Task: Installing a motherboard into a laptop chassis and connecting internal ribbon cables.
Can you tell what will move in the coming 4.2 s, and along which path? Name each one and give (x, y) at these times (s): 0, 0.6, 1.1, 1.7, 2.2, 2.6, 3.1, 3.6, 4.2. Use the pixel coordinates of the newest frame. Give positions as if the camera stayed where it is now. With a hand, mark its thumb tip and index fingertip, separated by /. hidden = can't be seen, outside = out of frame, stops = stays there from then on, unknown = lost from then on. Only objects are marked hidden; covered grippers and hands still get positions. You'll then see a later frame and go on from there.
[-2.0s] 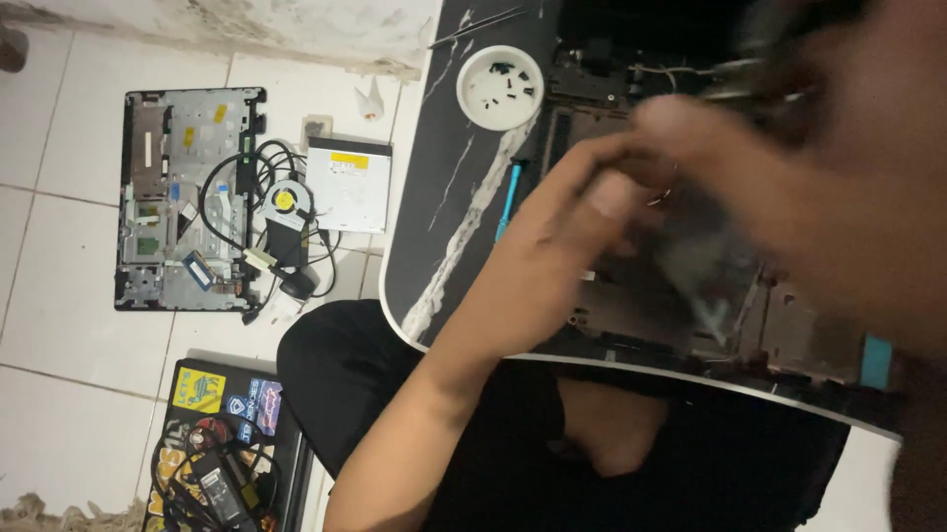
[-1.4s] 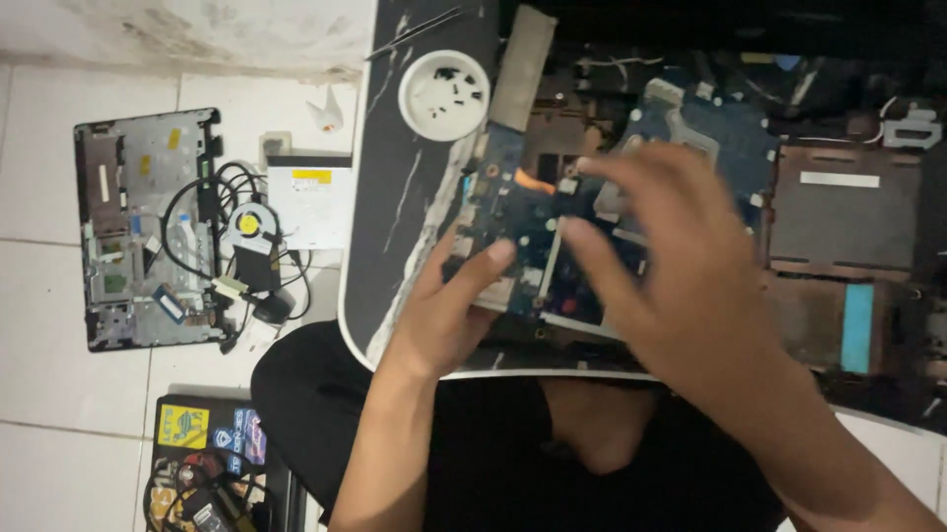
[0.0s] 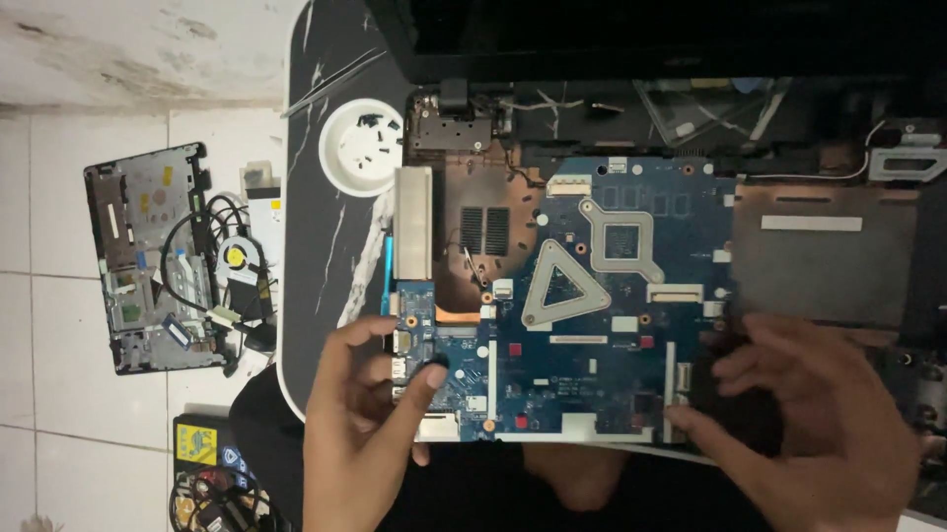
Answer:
left hand: (438, 379)/(397, 326) (424, 385)/(399, 342) (410, 413)/(368, 374) (415, 444)/(375, 358) (406, 444)/(377, 366) (407, 446)/(383, 382) (414, 457)/(380, 368) (396, 410)/(372, 353) (392, 420)/(367, 366)
right hand: (687, 422)/(762, 327) (677, 414)/(713, 341) (664, 454)/(670, 350) (699, 428)/(716, 345) (693, 462)/(712, 361) (693, 465)/(716, 367) (722, 407)/(744, 351) (741, 381)/(783, 298) (740, 369)/(739, 336)

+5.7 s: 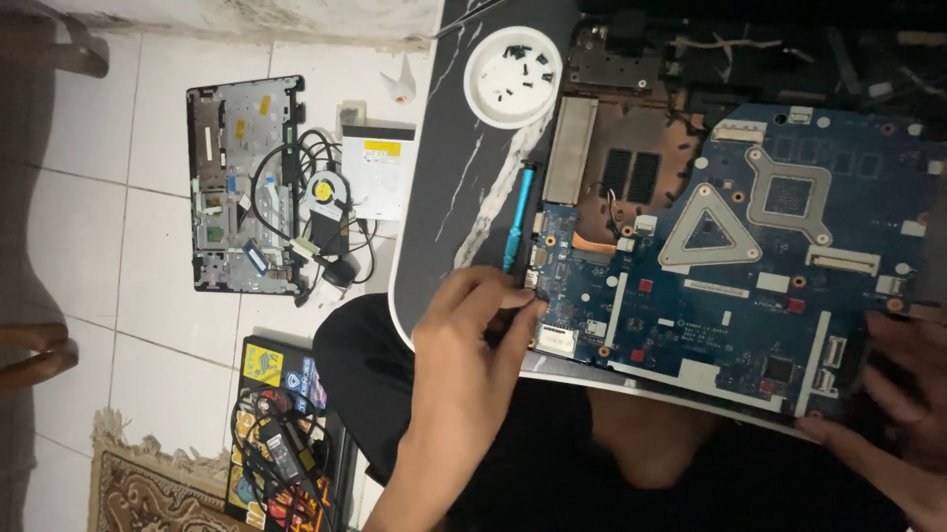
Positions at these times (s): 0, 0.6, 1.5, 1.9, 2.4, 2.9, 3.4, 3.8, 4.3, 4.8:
blue laptop motherboard: (732, 266) (729, 272) (732, 275) (736, 278) (736, 279) (734, 275) (739, 279) (756, 282) (736, 283) (734, 275)
left hand: (539, 316)/(528, 303) (544, 273)/(542, 236) (539, 237)/(524, 249) (540, 239)/(524, 251) (531, 252)/(522, 253) (522, 362)/(513, 309) (523, 358)/(514, 317) (516, 346)/(513, 311) (517, 340)/(519, 321) (549, 348)/(513, 290)
right hand: (818, 439)/(847, 338) (808, 453)/(824, 368) (811, 458)/(875, 345) (814, 456)/(858, 352) (811, 459)/(869, 354) (811, 454)/(837, 376) (830, 459)/(829, 382) (843, 448)/(870, 398) (834, 461)/(842, 406) (820, 452)/(824, 403)

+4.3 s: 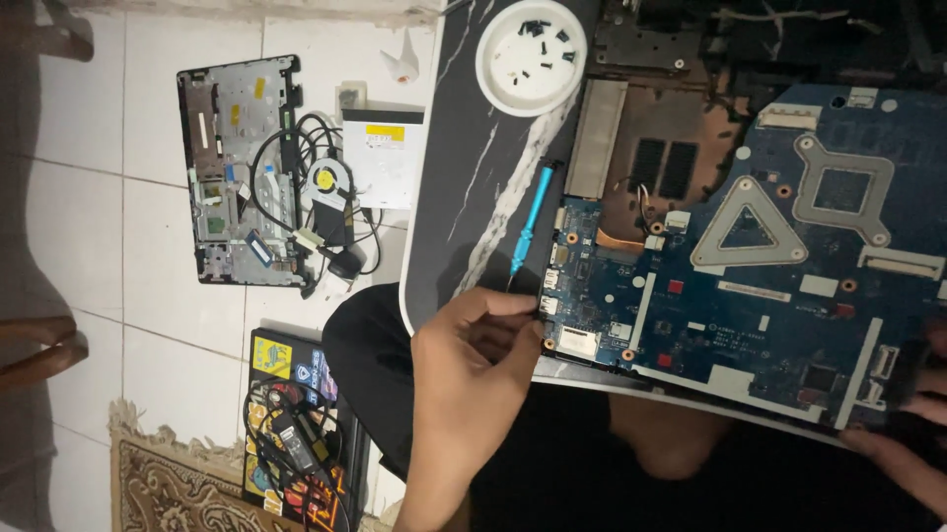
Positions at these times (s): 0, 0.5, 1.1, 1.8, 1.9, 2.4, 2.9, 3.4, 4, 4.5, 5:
blue laptop motherboard: (769, 265) (770, 258) (774, 265) (829, 260) (820, 262) (833, 249) (850, 243) (868, 240) (845, 234) (811, 253) (855, 280)
left hand: (538, 335)/(539, 315) (573, 346)/(533, 284) (646, 333)/(565, 262) (921, 382)/outside (925, 365)/outside outside outside outside outside (873, 333)/outside (898, 418)/outside
right hand: (859, 442)/(873, 387) (849, 436)/(855, 387) (874, 443)/(931, 344) outside (942, 405)/outside (888, 425)/(902, 357) (872, 441)/(887, 370) outside outside outside (927, 463)/(922, 414)

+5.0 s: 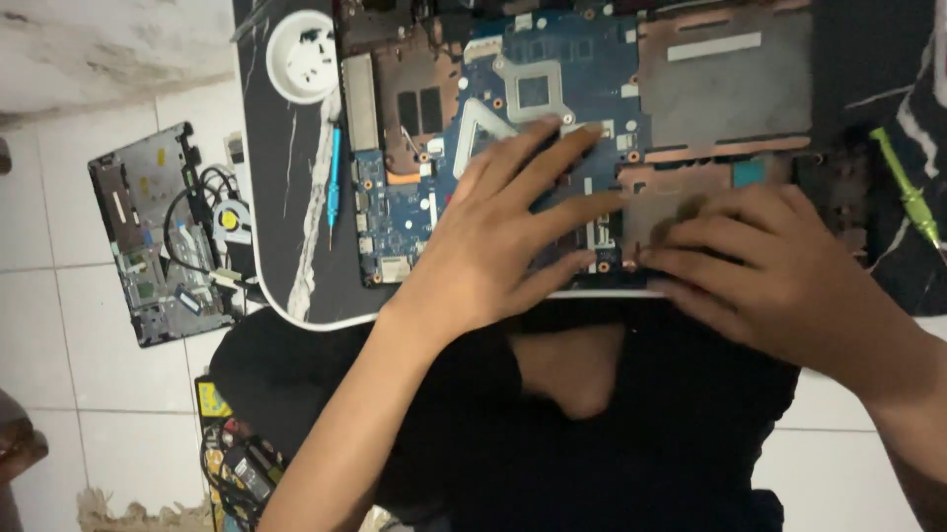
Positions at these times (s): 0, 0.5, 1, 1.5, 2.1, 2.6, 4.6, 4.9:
green precision screwdriver: (909, 194) (909, 194) (909, 194) (909, 194) (909, 194) (909, 194) (771, 280) (752, 250)
left hand: (592, 256)/(612, 187) (583, 263)/(621, 183) (543, 277)/(600, 202) (590, 211)/(641, 174) (616, 175)/(642, 174) (670, 185)/(655, 181) (613, 138)/(636, 164) (597, 131)/(648, 154)
right hand: (675, 300)/(650, 259) (671, 288)/(654, 268) (673, 307)/(655, 277) (671, 303)/(656, 274) (667, 299)/(647, 273) (669, 307)/(653, 282) (864, 258)/(872, 224) (838, 234)/(846, 213)

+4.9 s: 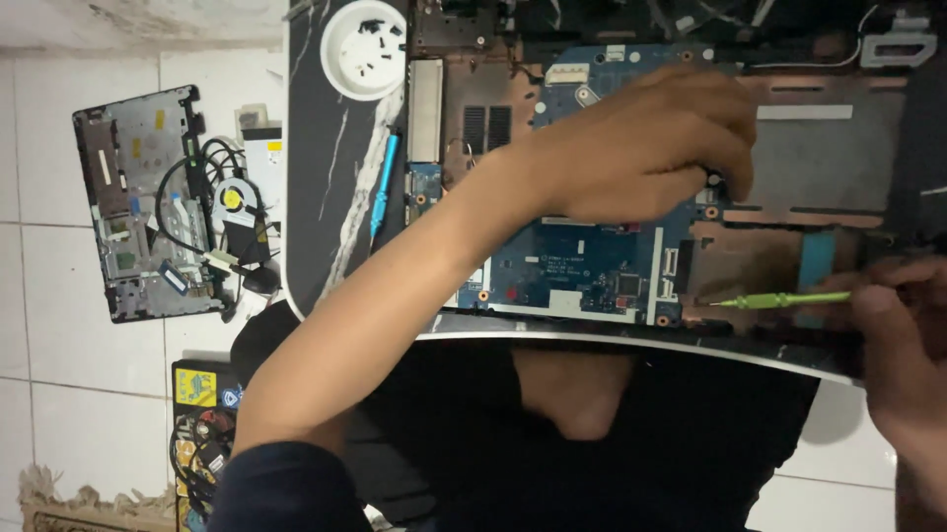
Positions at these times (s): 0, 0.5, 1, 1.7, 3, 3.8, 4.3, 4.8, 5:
blue laptop motherboard: (586, 195) (565, 183) (568, 195) (564, 196) (571, 200) (568, 195) stops
green precision screwdriver: (784, 300) (773, 303) (751, 316) (717, 343) (715, 365) (755, 335) (804, 240) (793, 226) (799, 234)
left hand: (674, 169)/(718, 199) (693, 200)/(727, 190) (688, 197)/(709, 205) (693, 193)/(700, 217) (608, 316)/(667, 274) (561, 284)/(505, 169) (559, 297)/(504, 147) (558, 322)/(523, 129) (558, 308)/(525, 130)
right hand: (869, 296)/(879, 276) (845, 284)/(865, 260) (826, 293)/(847, 277) (752, 333)/(726, 305) (748, 340)/(708, 329) (780, 324)/(768, 303) (787, 239)/(765, 259) (709, 277)/(770, 267) (721, 278)/(769, 280)

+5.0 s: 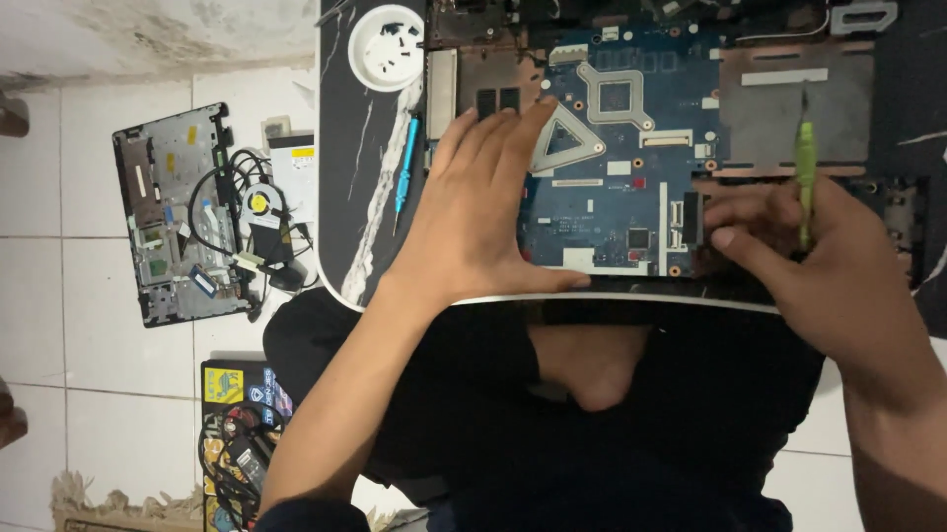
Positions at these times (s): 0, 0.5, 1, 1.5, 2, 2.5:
green precision screwdriver: (805, 170) (735, 301) (732, 278) (718, 286) (721, 295) (735, 307)
left hand: (578, 278)/(548, 104) (583, 273)/(552, 117) (581, 272)/(540, 127) stops
right hand: (730, 248)/(776, 244) (756, 316)/(754, 303) (729, 283)/(748, 277) (716, 303)/(723, 286) (720, 310)/(729, 295) (729, 331)/(729, 303)

